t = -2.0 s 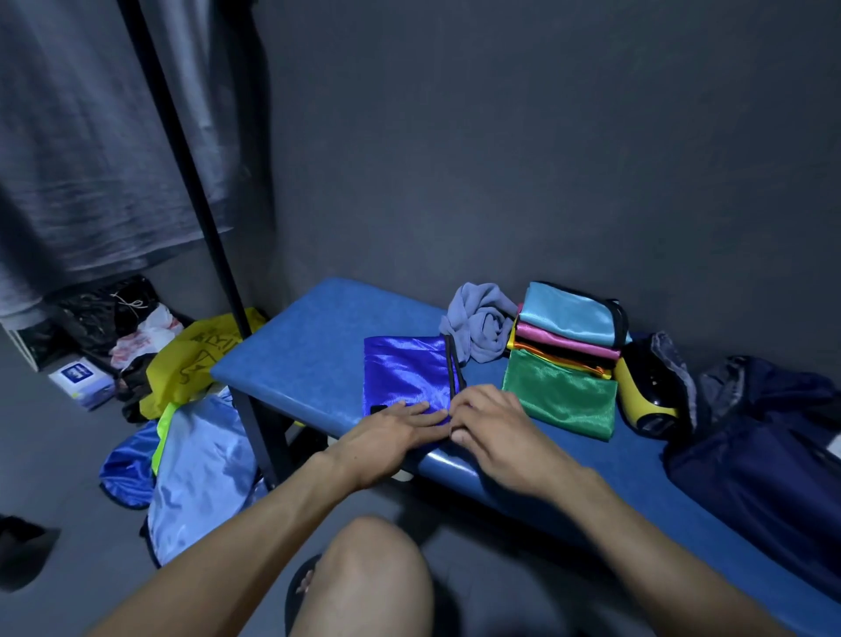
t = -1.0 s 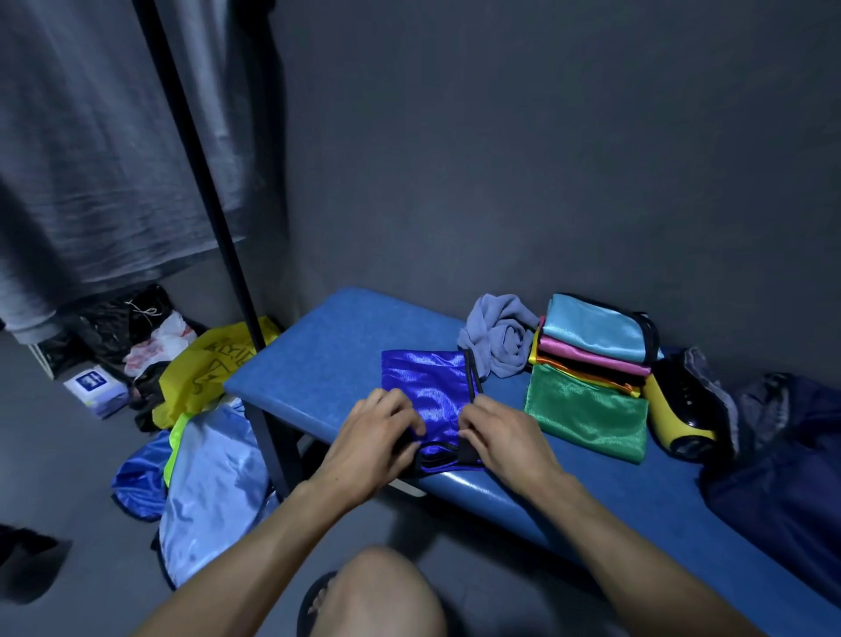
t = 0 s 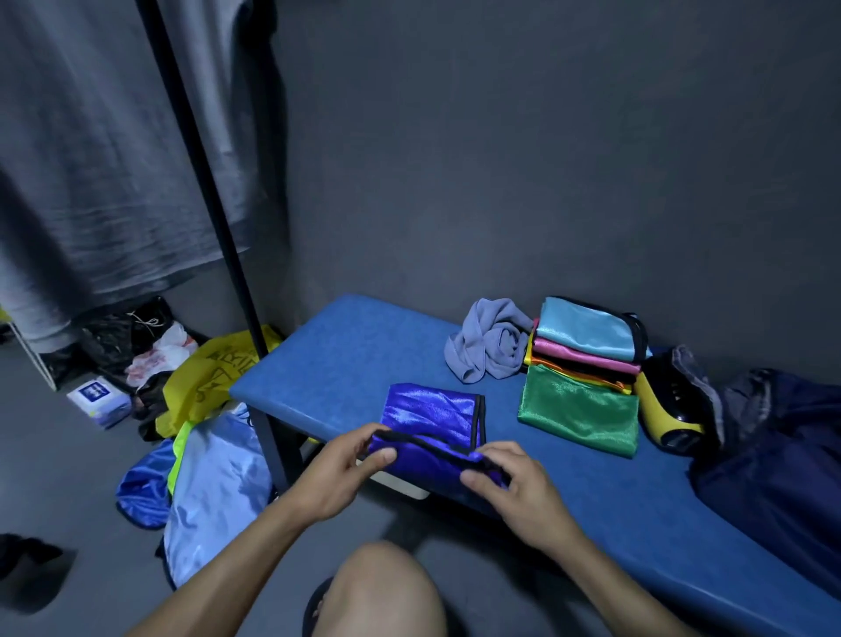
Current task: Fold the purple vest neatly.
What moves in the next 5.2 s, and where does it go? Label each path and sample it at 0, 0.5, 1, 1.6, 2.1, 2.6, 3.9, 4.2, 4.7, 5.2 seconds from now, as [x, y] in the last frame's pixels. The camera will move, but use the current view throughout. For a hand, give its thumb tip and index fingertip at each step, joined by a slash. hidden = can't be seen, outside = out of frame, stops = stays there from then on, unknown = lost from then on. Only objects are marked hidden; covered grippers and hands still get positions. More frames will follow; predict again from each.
purple satin vest: [434, 439] [442, 432] [438, 432] [439, 436] [575, 402] [560, 399] [581, 410] [626, 461] outside outside
folded green satin vest: [580, 411] [580, 411] [580, 411] [580, 411] [580, 411] [580, 411] [590, 430] [663, 447] [790, 475] outside
left hand: [394, 450]/[405, 442] [413, 403]/[411, 420] [408, 390]/[383, 406] [415, 399]/[395, 414] [544, 359]/[523, 360] [548, 363]/[524, 369] [576, 371]/[574, 364] [627, 403]/[636, 389] outside [840, 487]/[820, 487]
right hand: [463, 474]/[464, 463] [475, 400]/[495, 433] [479, 396]/[502, 413] [484, 397]/[493, 428] [624, 383]/[638, 389] [579, 404]/[575, 392] [585, 395]/[601, 386] [614, 440]/[595, 411] outside outside

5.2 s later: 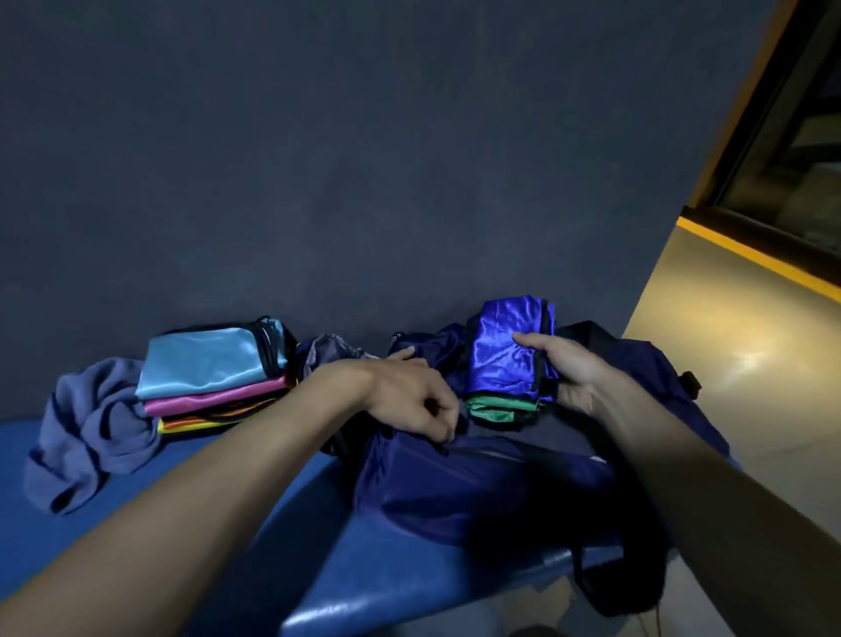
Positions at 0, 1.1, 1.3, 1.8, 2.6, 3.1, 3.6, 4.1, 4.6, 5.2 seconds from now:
purple satin vest: [510, 349] [511, 400] [515, 396] [522, 362] [481, 374] [473, 383] [467, 415] [469, 390] stops
folded green satin vest: [501, 408] [533, 441] [537, 438] [530, 423] hidden hidden hidden hidden hidden hidden
navy duffel bag: [539, 453] [537, 447] [539, 441] [539, 431] [531, 431] [523, 441] [524, 441] [513, 452] stops
left hand: [448, 426]/[437, 433] [449, 346]/[453, 335] [438, 325]/[438, 311] [509, 373]/[491, 383] [461, 403]/[461, 415] [445, 427]/[443, 432] [448, 442]/[446, 437] [442, 417]/[464, 399] [228, 460]/[222, 366] [204, 423]/[225, 362]
right hand: [508, 346]/[500, 352] [509, 414]/[514, 438] [519, 411]/[519, 415] [506, 371]/[521, 320] [472, 395]/[471, 402] [463, 412]/[471, 354] [453, 438]/[437, 403] [467, 345]/[451, 349] [304, 344]/[290, 350] [300, 356]/[290, 360]

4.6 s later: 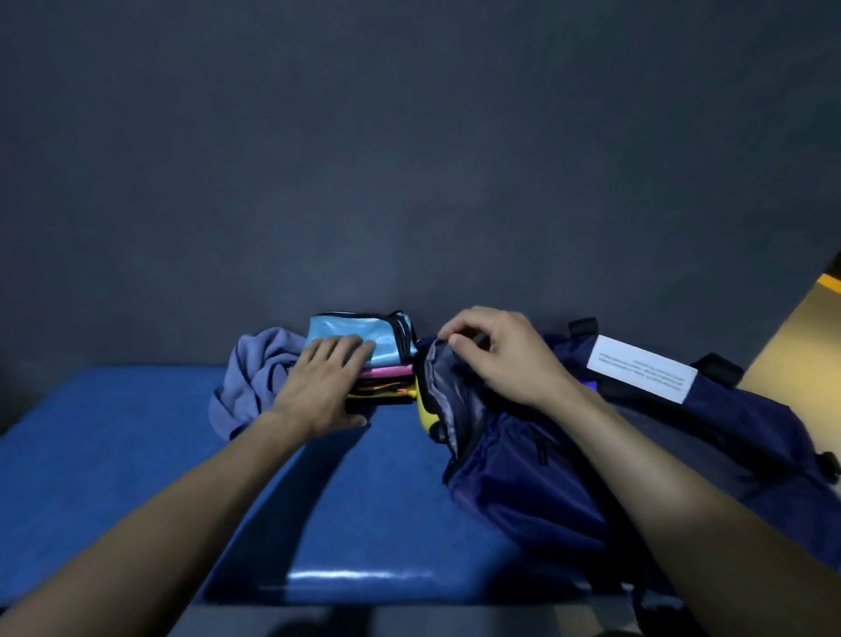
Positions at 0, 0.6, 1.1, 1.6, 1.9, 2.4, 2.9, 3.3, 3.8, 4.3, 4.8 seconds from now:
stack of folded colorful vests: [364, 352] [362, 352] [363, 339] [512, 281] [647, 373] [751, 376] [682, 424] [691, 428] [669, 420] [660, 412] [688, 415]
navy duffel bag: [644, 460] [644, 460] [644, 460] [644, 460] [644, 460] [644, 460] [641, 499] [637, 493] [640, 484] [639, 492] [638, 493]
left hand: [362, 428]/[364, 348] [341, 393]/[363, 345] [347, 385]/[357, 335] [469, 329]/[480, 222] [556, 367]/[644, 337] [629, 342]/[685, 288] [586, 446]/[584, 429] [572, 466]/[581, 447] [631, 479]/[609, 464] [637, 445]/[631, 445] [664, 403]/[670, 410]
right hand: [457, 338]/[444, 342] [448, 348]/[438, 351] [458, 343]/[444, 345] [490, 345]/[442, 350] [729, 288]/[596, 327] [734, 342]/[726, 366] [694, 409]/[729, 427] [707, 411]/[709, 431] [668, 392]/[654, 428] [654, 415]/[659, 447] [661, 426]/[701, 431]

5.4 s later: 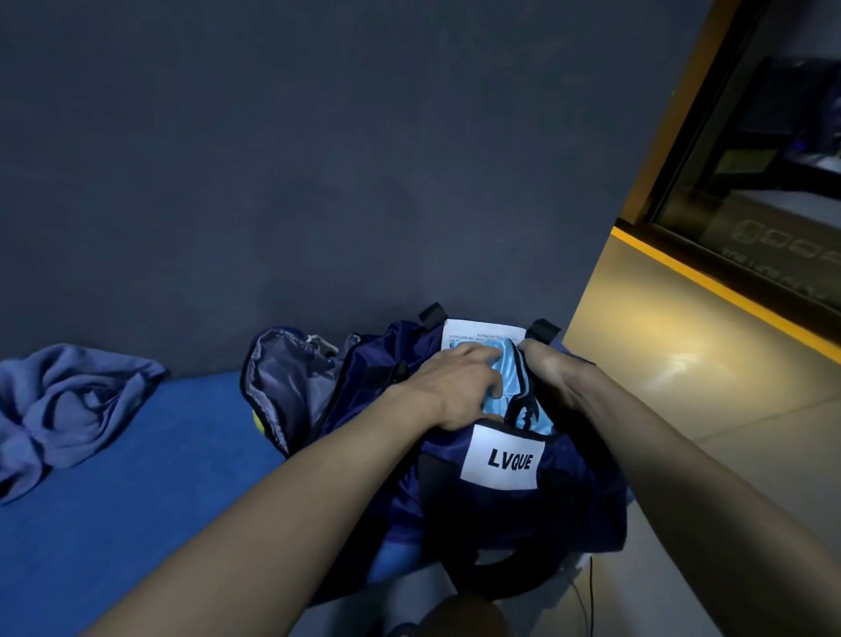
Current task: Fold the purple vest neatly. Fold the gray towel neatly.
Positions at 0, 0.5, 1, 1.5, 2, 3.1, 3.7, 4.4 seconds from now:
stack of folded colorful vests: [513, 387] [507, 382] [501, 376] [507, 386] [517, 391] [465, 366] stops
navy duffel bag: [473, 447] [475, 427] [476, 434] [476, 437] [488, 438] [391, 434] stops
gray yoga towel: [68, 407] [68, 407] [68, 407] [68, 407] [68, 407] [68, 407] [48, 407] outside
left hand: [501, 416]/[500, 390] [502, 422]/[493, 397] [514, 411]/[493, 402] [510, 432]/[505, 389] [518, 429]/[520, 362] [72, 458]/[95, 439] outside outside
right hand: [513, 351]/[506, 373] [534, 275]/[538, 262] [511, 381]/[512, 395] [543, 383]/[533, 391] [591, 449]/[599, 454] [173, 416]/[178, 419] [112, 478]/[115, 478] outside

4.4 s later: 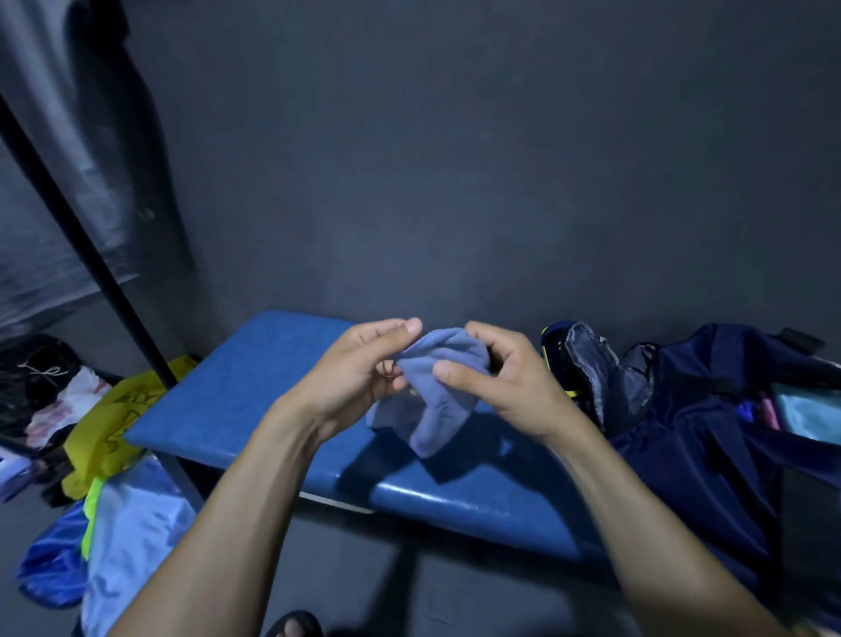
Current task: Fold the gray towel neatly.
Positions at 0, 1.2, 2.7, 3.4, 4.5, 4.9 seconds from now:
gray yoga towel: [431, 387] [402, 402] [403, 445] [456, 486] [431, 451] [420, 490]
left hand: [431, 330]/[428, 354] [234, 294]/[243, 290] [424, 368]/[427, 363] [428, 354]/[434, 365] [316, 345]/[305, 338] [428, 383]/[421, 373]
right hand: [439, 360]/[449, 363] [482, 362]/[497, 394] [502, 363]/[491, 369] [459, 366]/[462, 362] [550, 358]/[566, 390] [418, 402]/[436, 370]

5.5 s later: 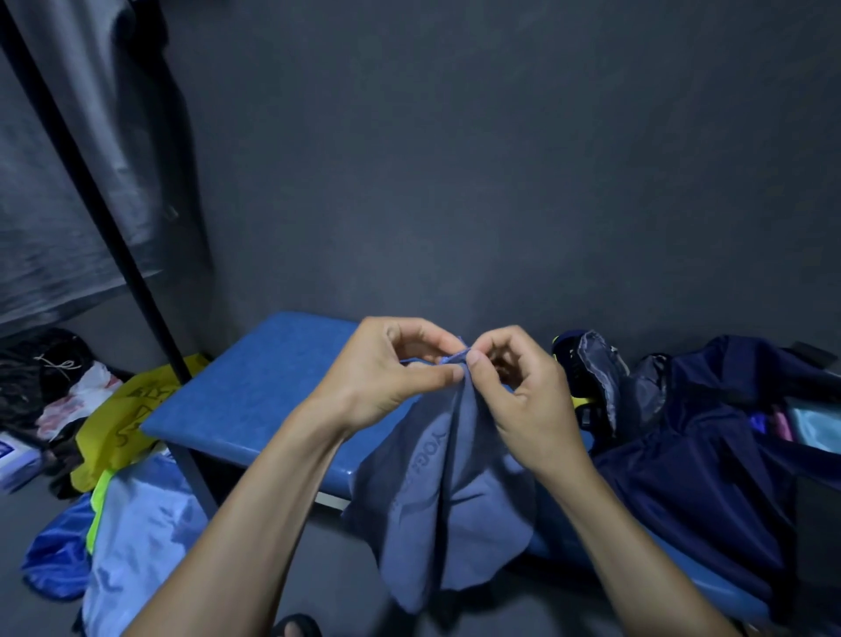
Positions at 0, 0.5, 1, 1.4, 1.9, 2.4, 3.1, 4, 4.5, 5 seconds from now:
gray yoga towel: [447, 486] [471, 464] [480, 439] [465, 421] [443, 435] [449, 430] [413, 391] [420, 421] [420, 429] [420, 431]
left hand: [460, 373]/[460, 359] [455, 387]/[449, 379] [402, 430]/[356, 423] [331, 354]/[334, 372] [302, 323]/[293, 335] [311, 321]/[306, 335] [314, 394]/[308, 400] [336, 363]/[331, 375] [353, 378]/[339, 384] [339, 380]/[332, 384]
right hand: [471, 355]/[473, 362] [476, 331]/[478, 325] [565, 286]/[571, 277] [623, 306]/[626, 298] [610, 355]/[578, 334] [600, 305]/[634, 333] [511, 414]/[532, 423] [511, 382]/[512, 392] [488, 394]/[493, 394] [491, 399]/[495, 398]

